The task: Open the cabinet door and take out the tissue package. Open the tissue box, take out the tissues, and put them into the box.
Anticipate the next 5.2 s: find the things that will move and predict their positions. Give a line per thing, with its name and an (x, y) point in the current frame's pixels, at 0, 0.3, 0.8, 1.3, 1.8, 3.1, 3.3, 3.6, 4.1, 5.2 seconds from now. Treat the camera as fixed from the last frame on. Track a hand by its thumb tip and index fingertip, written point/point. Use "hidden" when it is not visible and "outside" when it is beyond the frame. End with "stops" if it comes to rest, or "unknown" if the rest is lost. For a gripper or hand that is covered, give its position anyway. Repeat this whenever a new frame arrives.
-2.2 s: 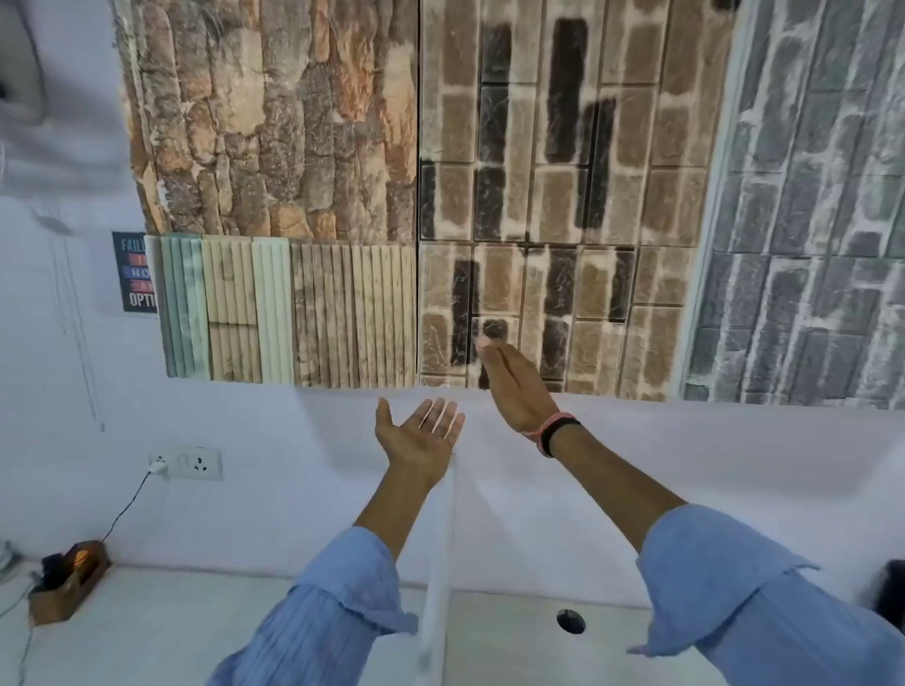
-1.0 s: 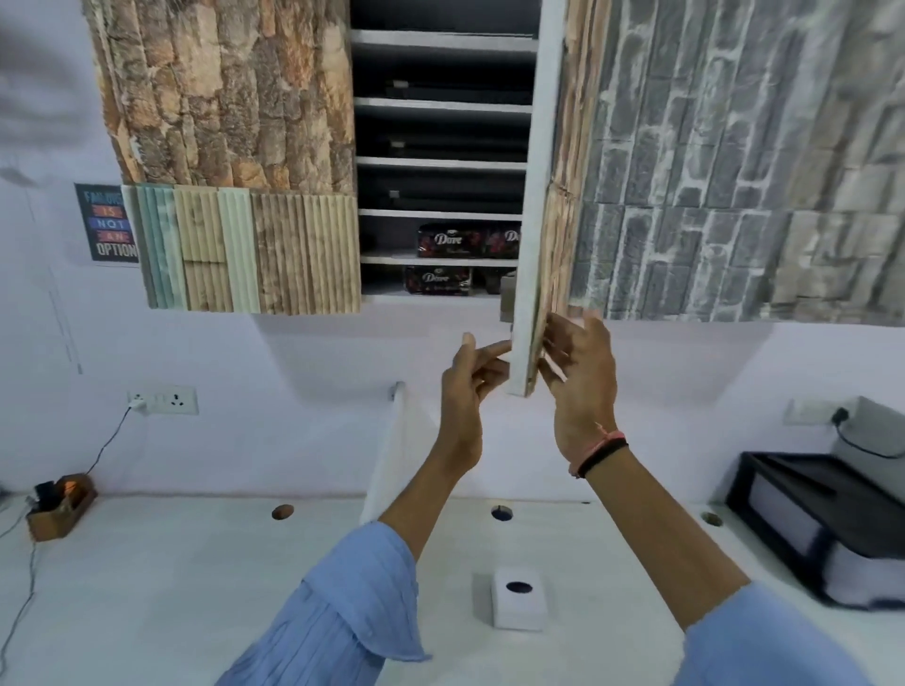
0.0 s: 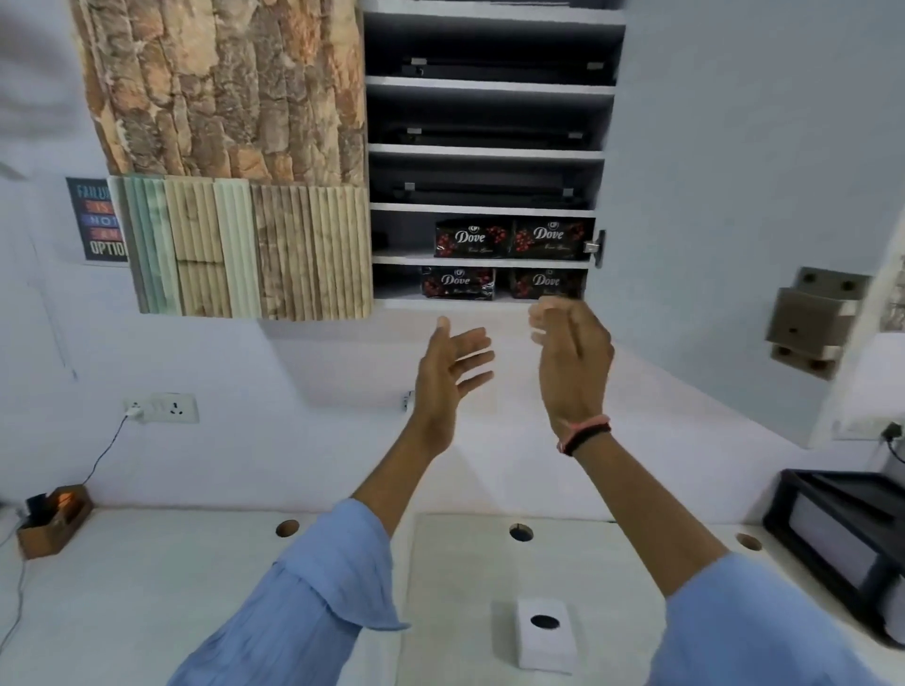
black and clear Dove tissue wrapper: (458, 283) (458, 283) (455, 283) (451, 312) (475, 405) (453, 644) (455, 653) (444, 642) (427, 625) (427, 625)
stack of white tissues: hidden hidden hidden (447, 293) (479, 389) (516, 604) (474, 599) (445, 613) (448, 639) (463, 602)
white tissue box with oval slot: (544, 634) (544, 634) (544, 634) (544, 634) (544, 634) (544, 634) (544, 634) (544, 634) (546, 625) (519, 620)
left hand: (448, 321)/(486, 336) (382, 298)/(418, 309) (374, 310)/(408, 321) (412, 331)/(431, 337) (465, 415)/(462, 409) (452, 624)/(439, 633) (429, 606)/(439, 611) (440, 611)/(441, 605) outside/(445, 668) (505, 589)/(499, 608)
right hand: (546, 311)/(532, 307) (493, 291)/(499, 299) (485, 295)/(488, 288) (488, 342)/(493, 332) (554, 372)/(551, 358) (533, 614)/(532, 623) (481, 607)/(486, 619) (454, 636)/(453, 644) (520, 623)/(526, 623) (533, 604)/(528, 616)

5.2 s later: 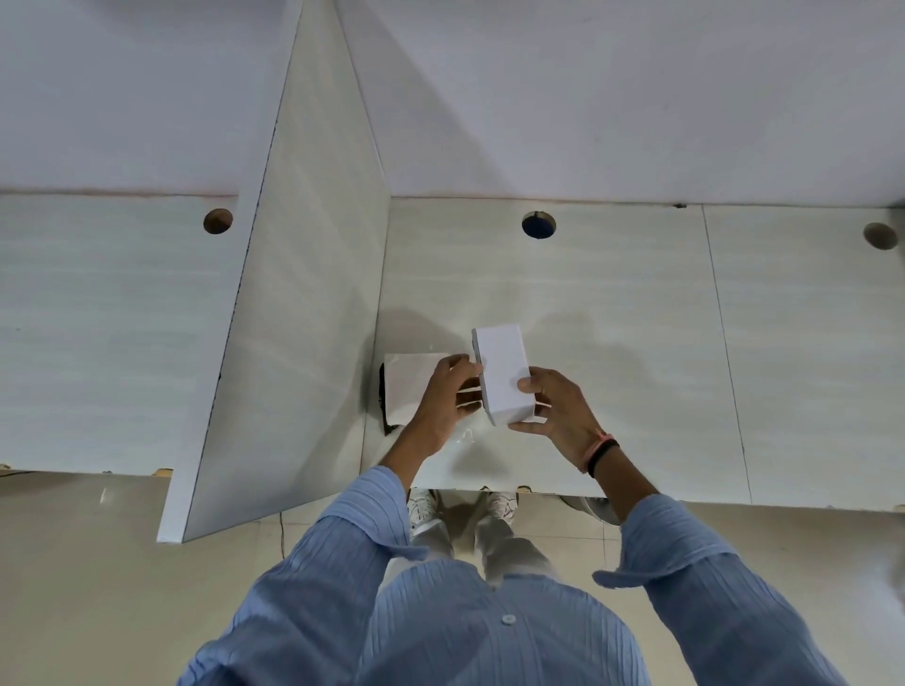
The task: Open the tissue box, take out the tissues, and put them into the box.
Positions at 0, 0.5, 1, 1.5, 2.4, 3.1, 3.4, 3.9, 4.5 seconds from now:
white tissue box with oval slot: (505, 373) (518, 365) (527, 377) (521, 389) stops
gray square tissue box base lid: (479, 376) (472, 369) (433, 370) (436, 372) (484, 334) (506, 315) stops
left hand: (482, 366)/(478, 366) (464, 356)/(477, 364) (411, 359)/(436, 356) (413, 357)/(437, 357) (431, 354)/(444, 354) (402, 376)/(410, 380) (396, 393)/(396, 396) (402, 408)/(393, 391) (396, 410)/(399, 392)
right hand: (520, 390)/(515, 378) (535, 371)/(524, 367) (554, 378)/(521, 386) (544, 407)/(528, 405) (509, 364)/(508, 362) (527, 334)/(528, 334) (465, 379)/(458, 383) (434, 390)/(449, 396) (415, 394)/(435, 389)

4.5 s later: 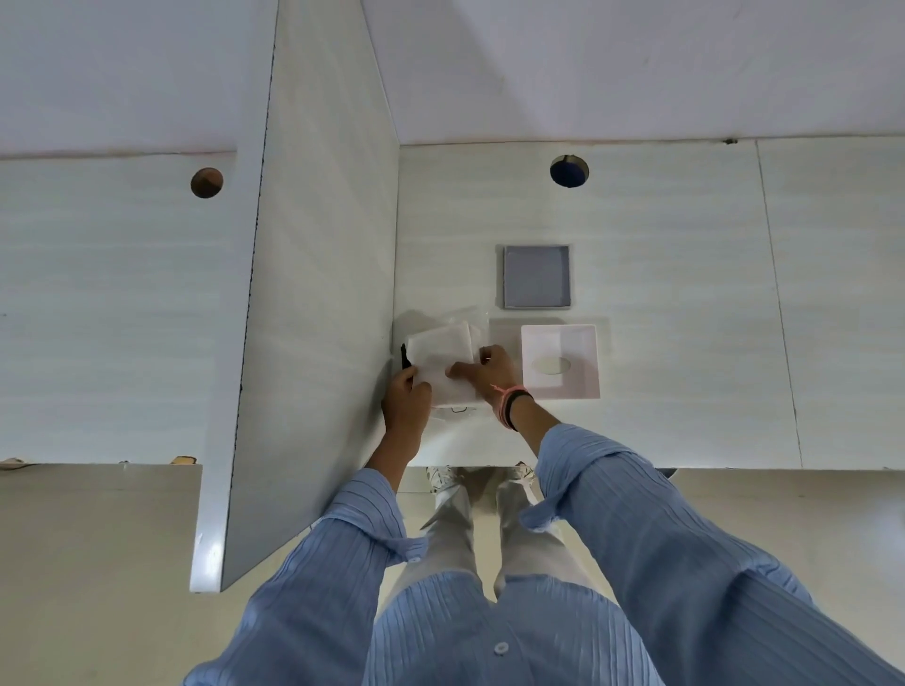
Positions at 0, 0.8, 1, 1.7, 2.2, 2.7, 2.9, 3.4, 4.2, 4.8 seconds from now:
stack of white tissues: (444, 365) (552, 370) (574, 374) (580, 374) (580, 366) (575, 368) (569, 366) (568, 369) (584, 353) (583, 357)
left hand: (424, 389)/(425, 368) (524, 352)/(525, 346) (537, 370)/(544, 356) (536, 376)/(549, 365) (557, 405)/(535, 353) (553, 415)/(522, 343) (548, 405)/(520, 360) (547, 407)/(518, 369) (532, 341)/(539, 355) (544, 356)/(546, 366)
right hand: (445, 371)/(464, 363) (552, 365)/(550, 356) (581, 351)/(575, 356) (588, 370)/(593, 380) (578, 401)/(596, 366) (585, 405)/(603, 354) (576, 402)/(601, 353) (575, 373)/(587, 390) (600, 365)/(581, 348) (589, 353)/(592, 364)

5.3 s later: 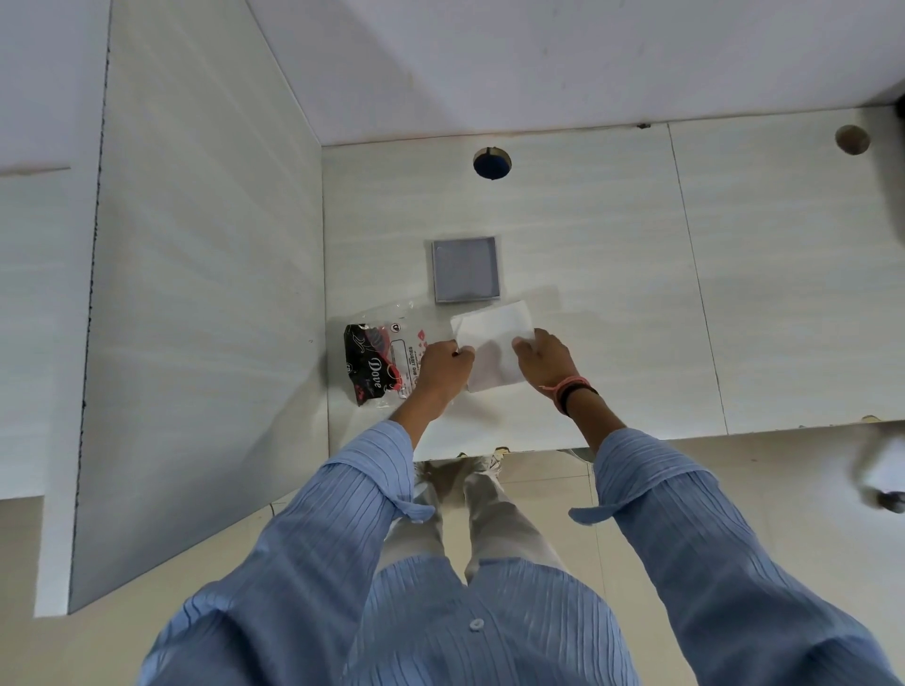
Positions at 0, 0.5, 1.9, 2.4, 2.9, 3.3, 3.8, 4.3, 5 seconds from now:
stack of white tissues: (493, 345) (487, 358) (484, 367) stops
gray square tissue box base lid: (467, 269) (467, 269) (467, 269) (467, 269) (467, 269) (467, 269) (467, 269) (467, 269) (486, 254)
left hand: (467, 351)/(468, 366) (464, 346)/(462, 353) (460, 372)/(467, 359) (471, 389)/(465, 364) (456, 391)/(458, 367) (455, 387)/(458, 366) (456, 378)/(460, 365) (435, 309)/(444, 303) (461, 266)/(464, 271)
right hand: (516, 340)/(525, 347) (514, 350)/(517, 346) (516, 374)/(505, 368) (508, 389)/(505, 353) (513, 389)/(506, 346) (508, 388)/(493, 342) (507, 381)/(494, 340) (509, 348)/(512, 347) (525, 314)/(543, 283)

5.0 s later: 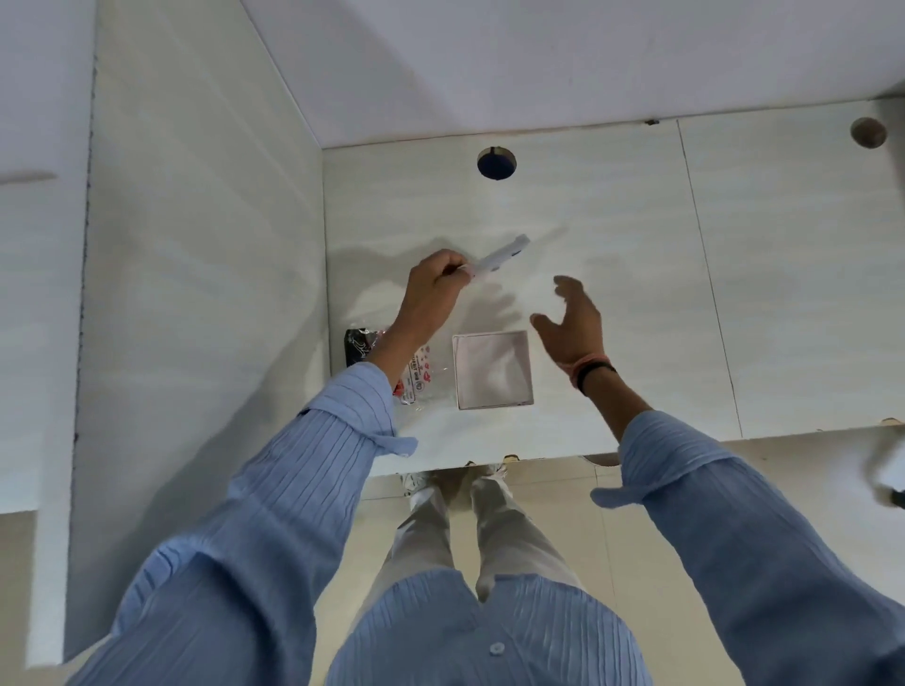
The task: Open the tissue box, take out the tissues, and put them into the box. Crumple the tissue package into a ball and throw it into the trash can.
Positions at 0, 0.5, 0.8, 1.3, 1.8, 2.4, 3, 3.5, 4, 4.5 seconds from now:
black and clear Dove tissue wrapper: (390, 365) (390, 365) (390, 365) (390, 365) (390, 365) (390, 365) (390, 365) (390, 365) (400, 364) (400, 391)
white tissue box with oval slot: (493, 371) (493, 371) (493, 371) (493, 371) (493, 371) (492, 368) (500, 303) stops
gray square tissue box base lid: (493, 259) (501, 338) (496, 367) (494, 367) (492, 369) (494, 361) hidden hidden hidden hidden
left hand: (468, 272)/(471, 277) (470, 328)/(473, 325) (464, 350)/(469, 358) (452, 369)/(462, 356) (450, 372)/(459, 365) (457, 365)/(469, 357) (471, 326)/(474, 320) (478, 340)/(476, 327) (379, 382)/(338, 350) (387, 403)/(387, 397)
right hand: (535, 320)/(552, 288) (531, 341)/(533, 339) (528, 372)/(529, 377) (525, 374)/(533, 387) (524, 371)/(528, 379) (525, 357)/(524, 347) (535, 326)/(536, 309) (537, 331)/(539, 312) (493, 376)/(504, 374) (453, 405)/(459, 403)

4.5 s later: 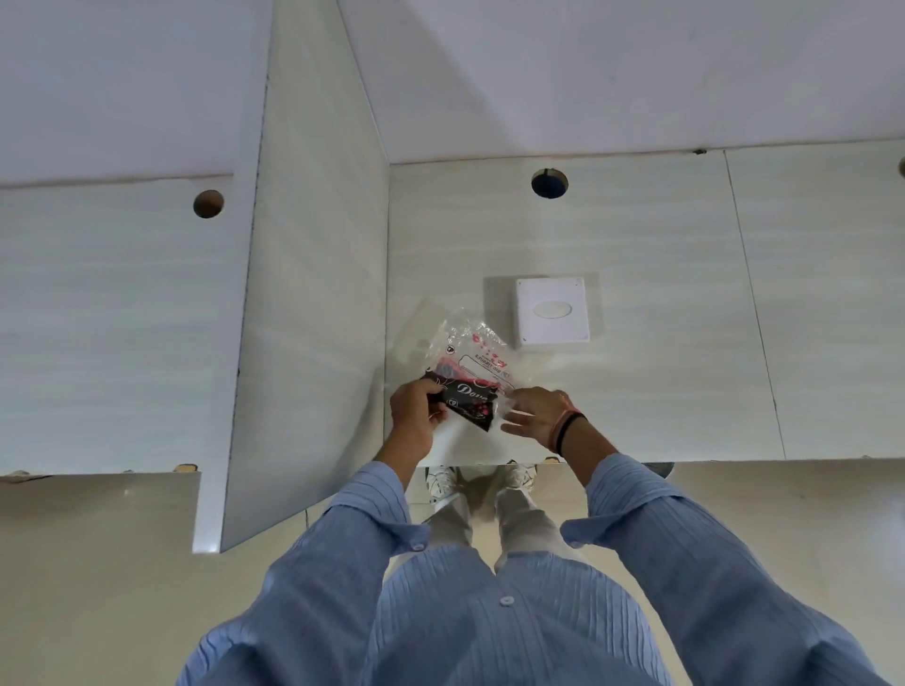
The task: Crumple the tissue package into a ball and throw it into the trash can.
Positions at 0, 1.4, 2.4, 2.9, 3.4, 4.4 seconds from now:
black and clear Dove tissue wrapper: (468, 375) (507, 402) (501, 391) (516, 391) (504, 393) (506, 409)
left hand: (441, 395)/(441, 389) (468, 390)/(461, 393) (485, 378)/(496, 374) (501, 400)/(508, 376) (474, 397)/(495, 386) (498, 419)/(498, 405)
right hand: (502, 402)/(507, 401) (547, 380)/(543, 380) (499, 402)/(517, 383) (548, 398)/(540, 381) (524, 384)/(521, 389) (521, 406)/(518, 420)

